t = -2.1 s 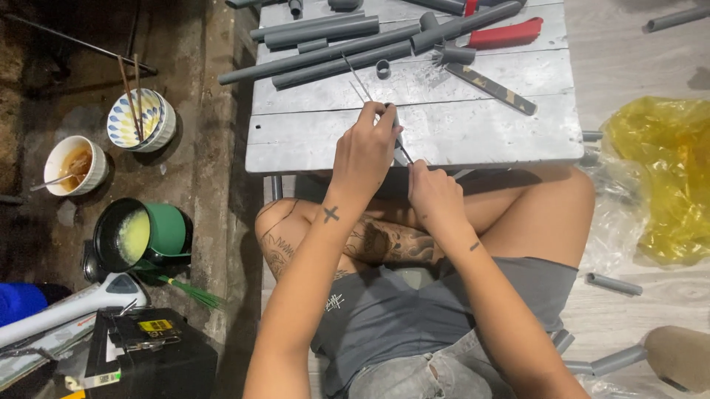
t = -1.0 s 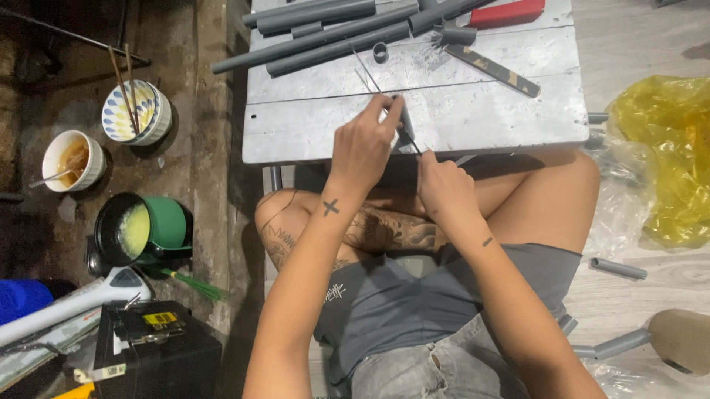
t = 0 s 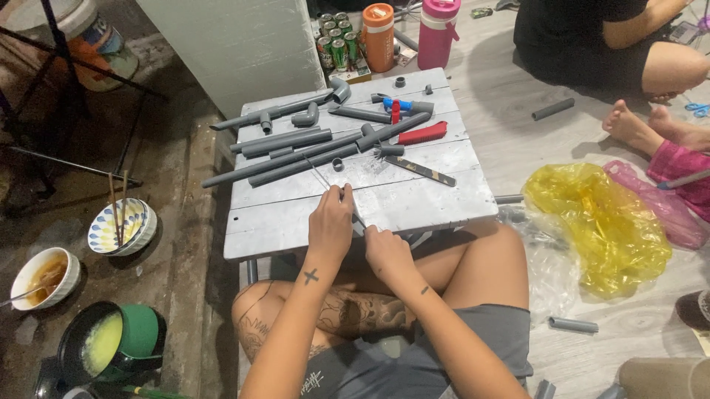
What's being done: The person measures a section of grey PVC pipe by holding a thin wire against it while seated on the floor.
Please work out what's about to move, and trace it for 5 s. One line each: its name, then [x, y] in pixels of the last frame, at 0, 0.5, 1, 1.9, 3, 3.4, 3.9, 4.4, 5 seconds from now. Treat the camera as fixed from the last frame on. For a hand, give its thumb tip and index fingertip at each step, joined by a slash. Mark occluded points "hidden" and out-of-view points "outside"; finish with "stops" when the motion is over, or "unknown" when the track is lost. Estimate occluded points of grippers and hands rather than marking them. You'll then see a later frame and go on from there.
thin hacksaw blade: [338, 197] [339, 196] [344, 197] [354, 210] [361, 208] [357, 204] stops
right hand: [373, 241]/[374, 243] [375, 239]/[377, 242] [382, 243]/[383, 245] [390, 280]/[397, 264] [389, 256]/[390, 256] [392, 267]/[393, 254] [387, 258]/[392, 246] [390, 260]/[394, 254] [384, 246]/[388, 245]

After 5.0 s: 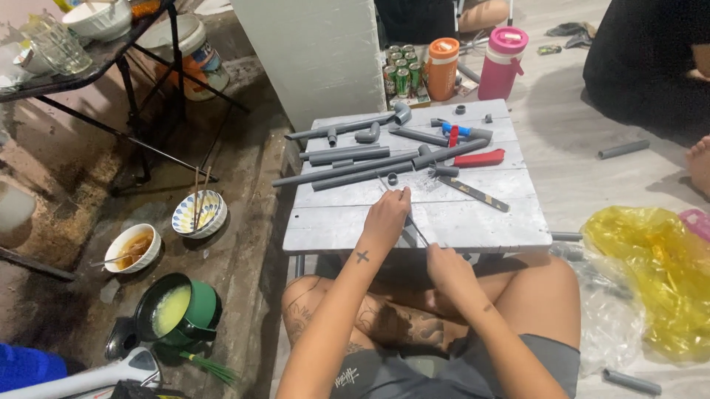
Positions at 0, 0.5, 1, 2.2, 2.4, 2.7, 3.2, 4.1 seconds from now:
thin hacksaw blade: [405, 214] [419, 226] [410, 216] [412, 221] [409, 219] [402, 213] [413, 232] [412, 227]
right hand: [432, 259]/[435, 259] [442, 275]/[446, 279] [429, 273]/[432, 262] [438, 285]/[444, 280] [432, 289]/[439, 278] [439, 285]/[435, 269] [453, 292]/[450, 297] [448, 290]/[451, 291]

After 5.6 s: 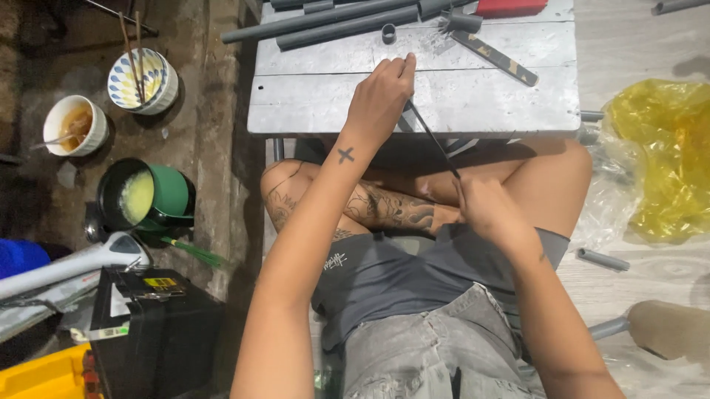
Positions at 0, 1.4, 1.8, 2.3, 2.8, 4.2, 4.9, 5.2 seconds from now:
thin hacksaw blade: [424, 124] [403, 88] [404, 88] [408, 97] [411, 109] [412, 95] [407, 95] [465, 137]
left hand: [387, 85]/[407, 55] [389, 86]/[406, 50] [392, 84]/[412, 51] [387, 81]/[409, 48] [387, 80]/[407, 47] [406, 78]/[411, 47] [393, 79]/[404, 45] [407, 74]/[402, 39]
right hand: [464, 188]/[468, 206] [446, 184]/[432, 142] [442, 185]/[429, 135] [452, 202]/[435, 150] [453, 214]/[440, 165] [447, 189]/[441, 141] [465, 192]/[442, 141] [524, 204]/[525, 172]

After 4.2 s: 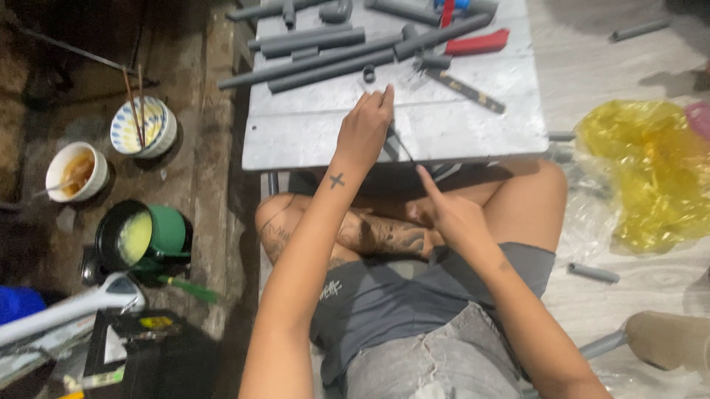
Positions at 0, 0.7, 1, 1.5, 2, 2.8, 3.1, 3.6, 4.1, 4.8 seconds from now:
thin hacksaw blade: [393, 130] [388, 130] [445, 165] [426, 123] [408, 136] [391, 149] [390, 135] [384, 130] [381, 135] [378, 134]
short grey PVC pipe piece: [388, 123] [385, 123] [391, 121] [375, 93] [373, 97] [353, 97] [353, 97] [353, 97] [350, 87] [351, 82]
left hand: [386, 116]/[388, 89] [375, 116]/[382, 87] [387, 111]/[380, 82] [371, 92]/[367, 62] [373, 72]/[367, 53] [377, 34]/[378, 49] [378, 40]/[377, 61] [379, 25]/[379, 52] [352, 59]/[359, 48] [351, 66]/[351, 54]
right hand: [431, 214]/[422, 170] [449, 217]/[423, 170] [505, 225]/[502, 195] [473, 145]/[500, 135] unknown

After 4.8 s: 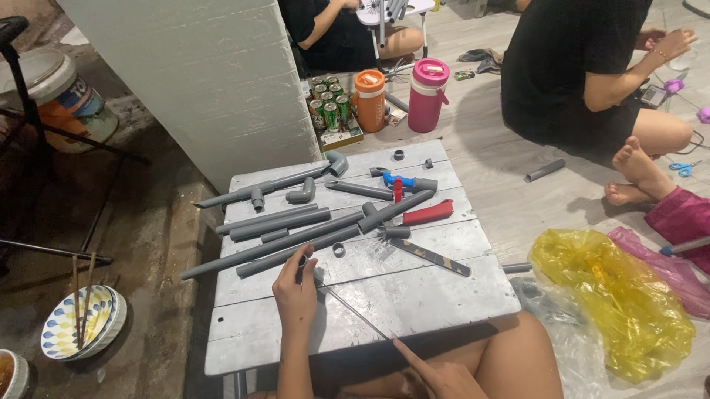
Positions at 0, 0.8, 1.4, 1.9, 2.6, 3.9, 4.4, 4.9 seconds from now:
thin hacksaw blade: [348, 306] [341, 310] [334, 301] [324, 298] [322, 300] [330, 300] [324, 294] [321, 295]
short grey PVC pipe piece: [315, 277] [310, 277] [325, 290] [319, 294] [313, 271] stops
left hand: [314, 260]/[312, 246] [311, 265]/[306, 248] [324, 274]/[327, 264] [313, 246]/[318, 284] [313, 227]/[322, 246] [307, 238]/[323, 261] [311, 276]/[309, 267] [308, 286]/[305, 262]
right hand: [425, 380]/[399, 338] [414, 389]/[394, 343] [404, 372]/[377, 330] [399, 364]/[364, 328] [406, 378]/[361, 330] [397, 369]/[367, 332] [394, 363]/[367, 329] [390, 370]/[363, 334]

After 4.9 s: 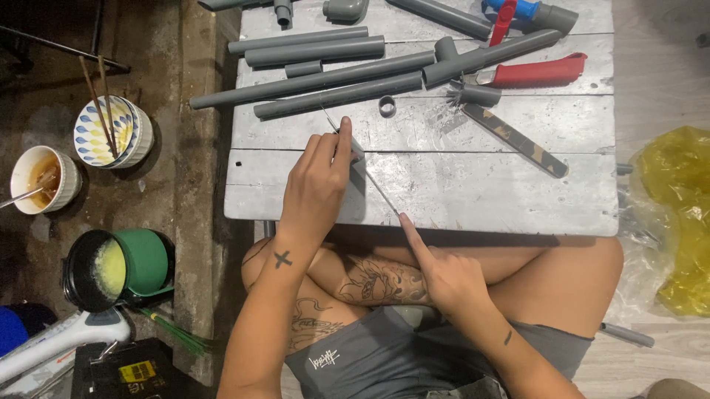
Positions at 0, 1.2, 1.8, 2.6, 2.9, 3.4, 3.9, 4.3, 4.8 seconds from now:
thin hacksaw blade: [361, 164] [373, 173] [366, 160] [374, 162] [375, 164] [372, 171] [366, 161] [362, 155] [375, 174]
short grey PVC pipe piece: [353, 149] [350, 160] [362, 185] [376, 183] [382, 180] [381, 170] [381, 184] [378, 188] [375, 192]
left hand: [346, 154]/[347, 122] [355, 150]/[354, 117] [371, 174]/[375, 143] [363, 171]/[377, 134] [361, 171]/[371, 135] [362, 177]/[366, 134] [358, 177]/[362, 132] [368, 176]/[366, 134] [373, 181]/[374, 139]
right hand: [426, 262]/[403, 219] [435, 273]/[411, 226] [423, 264]/[405, 219] [431, 275]/[408, 225] [424, 274]/[405, 227] [432, 276]/[412, 229] [430, 267]/[410, 221] [424, 262]/[402, 216] [433, 275]/[411, 227]

